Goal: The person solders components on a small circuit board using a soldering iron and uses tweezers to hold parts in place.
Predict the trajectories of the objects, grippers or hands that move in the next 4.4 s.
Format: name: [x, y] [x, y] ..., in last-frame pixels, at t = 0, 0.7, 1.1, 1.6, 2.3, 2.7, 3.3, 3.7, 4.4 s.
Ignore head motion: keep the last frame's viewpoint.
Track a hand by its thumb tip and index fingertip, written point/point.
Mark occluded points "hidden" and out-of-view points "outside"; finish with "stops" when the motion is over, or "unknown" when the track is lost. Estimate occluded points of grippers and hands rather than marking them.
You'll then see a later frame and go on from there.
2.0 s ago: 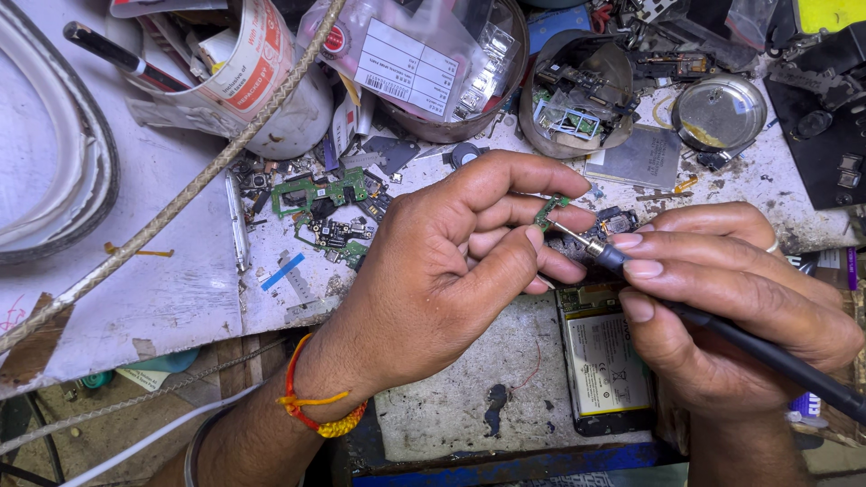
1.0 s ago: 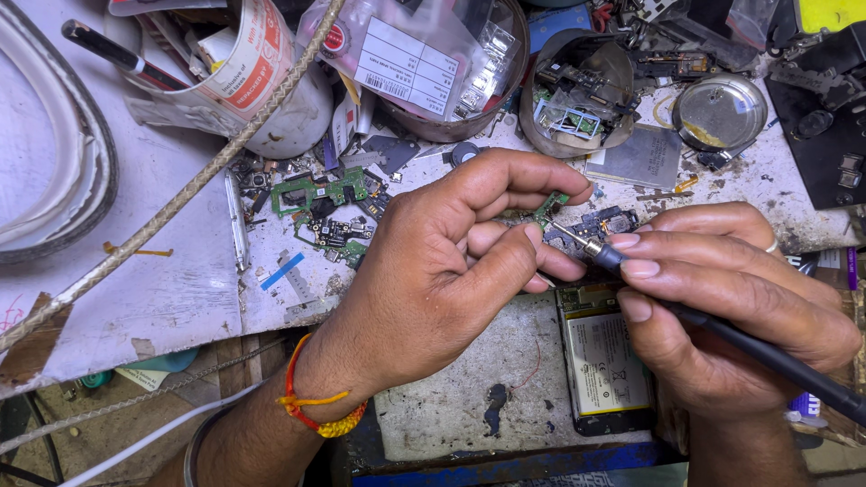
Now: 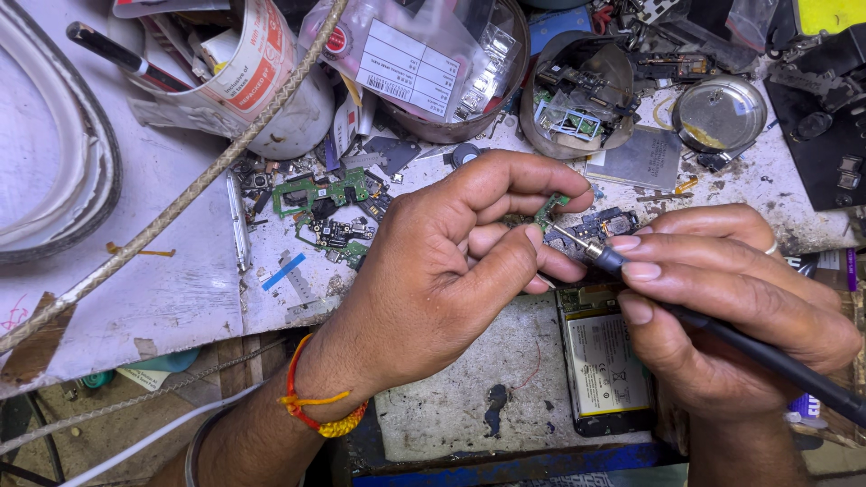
small green circuit board: [548, 210] [548, 209] [548, 209] [550, 209] [579, 206] [604, 198] [580, 198] [577, 197] [575, 212]
black soldering iron: [737, 338] [732, 338] [731, 338] [763, 338] outside outside outside outside outside
left hand: [536, 234]/[573, 183] [538, 234]/[574, 182] [534, 235]/[573, 183] [534, 232]/[573, 182] [560, 232]/[608, 179] [584, 219]/[631, 170] [561, 228]/[606, 174] [557, 228]/[602, 174] [553, 237]/[600, 191]
right hand: [623, 289]/[641, 267] [616, 288]/[637, 263] [616, 289]/[637, 267] [647, 292]/[664, 272] outside outside outside outside outside/[785, 411]

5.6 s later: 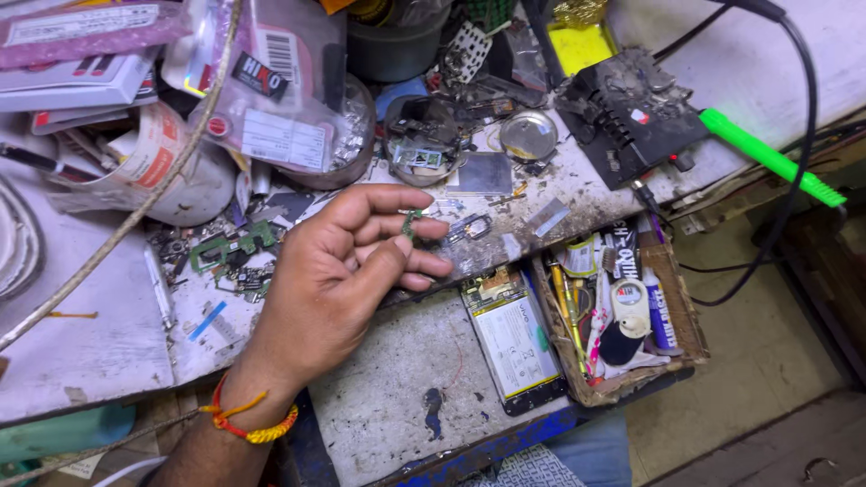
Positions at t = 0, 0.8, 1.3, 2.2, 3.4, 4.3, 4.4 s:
small green circuit board: [410, 222] [412, 224] [411, 222] [409, 223] [360, 192] [332, 170] [330, 169]
white folding magnifier with dark cover: [626, 318] [626, 318] [626, 318] [632, 318] [422, 126] [377, 196] [374, 195]
left hand: [401, 239]/[424, 199] [402, 245]/[428, 205] [401, 244]/[427, 204] [403, 245]/[424, 202] [358, 212]/[365, 162] [341, 194]/[333, 149] [340, 193]/[331, 147]
right hand: outside/[557, 395] outside/[573, 381] outside/[569, 391] [613, 335]/[645, 274] [408, 178]/[410, 70] [367, 218]/[380, 148] [366, 220]/[379, 150]

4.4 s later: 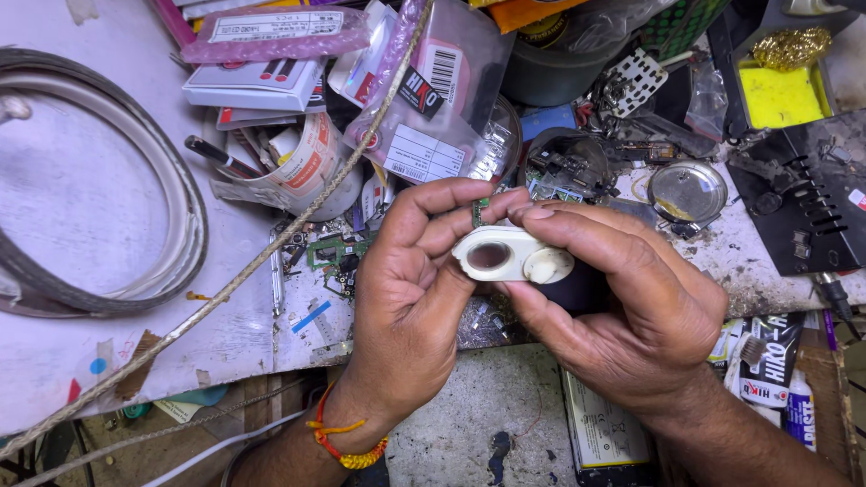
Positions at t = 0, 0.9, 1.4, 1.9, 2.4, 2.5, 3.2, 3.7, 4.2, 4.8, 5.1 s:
small green circuit board: [479, 212] [470, 215] [469, 215] [474, 216] [474, 215] [473, 216] [469, 214] [461, 214] [448, 212] [452, 210] [454, 226]
white folding magnifier with dark cover: [528, 258] [515, 259] [512, 258] [514, 263] [512, 267] [511, 268] [505, 268] [499, 267] [498, 271] [500, 272] [511, 262]
left hand: [484, 242]/[484, 189] [476, 239]/[479, 193] [475, 241]/[477, 196] [474, 243]/[478, 193] [470, 246]/[480, 186] [468, 244]/[481, 184] [457, 246]/[474, 182] [453, 242]/[466, 181] [443, 237]/[451, 179] [448, 236]/[452, 177] [453, 235]/[483, 193]
right hand: [506, 276]/[547, 211] [497, 276]/[535, 215] [494, 276]/[533, 216] [495, 277]/[538, 218] [493, 283]/[533, 224] [492, 282]/[531, 223] [493, 279]/[528, 222] [489, 278]/[524, 221] [491, 277]/[522, 222] [488, 278]/[524, 225] [497, 278]/[540, 215]

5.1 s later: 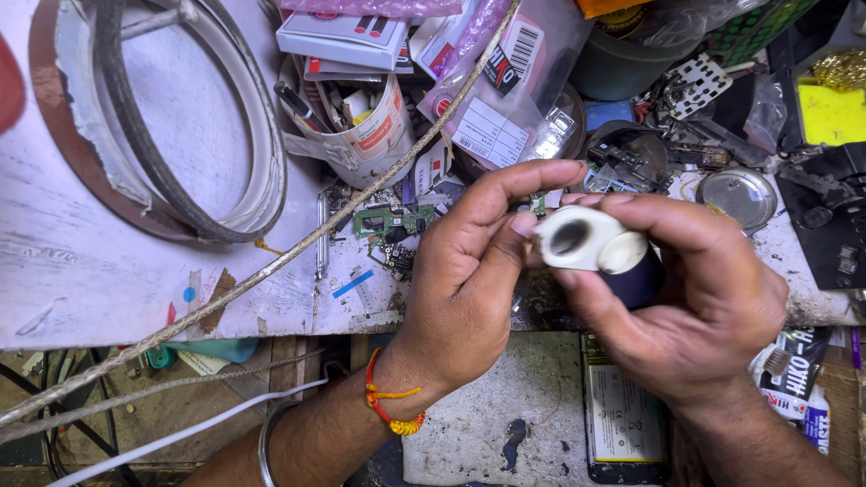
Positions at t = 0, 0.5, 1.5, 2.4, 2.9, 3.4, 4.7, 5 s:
small green circuit board: [532, 207] [538, 210] [540, 214] [559, 224] [562, 224] [555, 230] [567, 250] [575, 252]
white folding magnifier with dark cover: [599, 245] [701, 205] [712, 206] [762, 213] [775, 207] [777, 220] outside outside
left hand: [530, 216]/[566, 178] [541, 226]/[565, 165] [538, 231]/[568, 169] [561, 245]/[576, 172] [558, 240]/[581, 174] [554, 251]/[583, 181] [562, 264]/[604, 209] [569, 265]/[609, 215]
right hand: [570, 262]/[625, 204] [648, 234]/[699, 187] [686, 244]/[697, 192] [692, 251]/[701, 195] [695, 251]/[704, 192] [704, 251]/[700, 195] [836, 476]/outside [790, 473]/[836, 428]

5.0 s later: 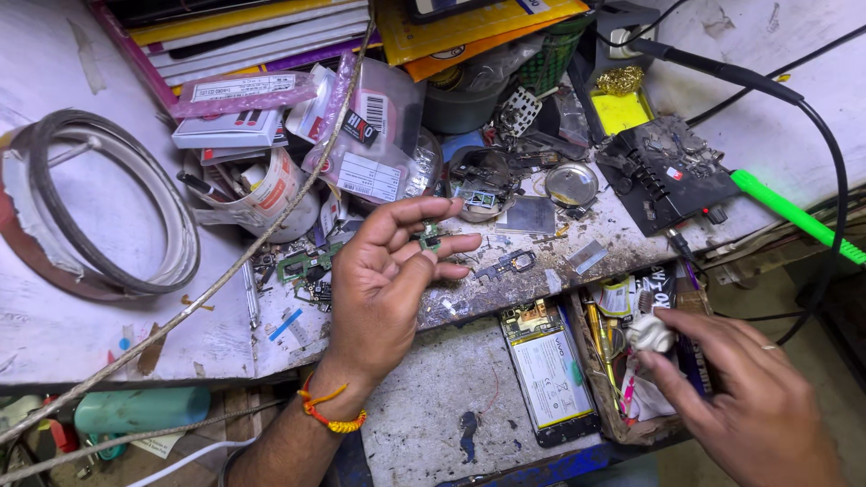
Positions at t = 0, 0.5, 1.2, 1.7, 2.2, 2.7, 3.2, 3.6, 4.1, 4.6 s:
white folding magnifier with dark cover: [651, 335] [608, 374] [647, 362] [634, 371] stops
metal tweezers: hidden hidden hidden hidden [628, 364] [690, 312] [703, 329] [652, 345] [698, 331] [572, 142]
right hand: [646, 365]/[662, 320] [605, 395]/[606, 351] [657, 368]/[655, 341] [601, 362]/[615, 356] [644, 380]/[649, 377] [682, 338]/[671, 311] [697, 322]/[662, 310] [651, 340]/[638, 320] [719, 318]/[682, 316] [561, 167]/[547, 145]

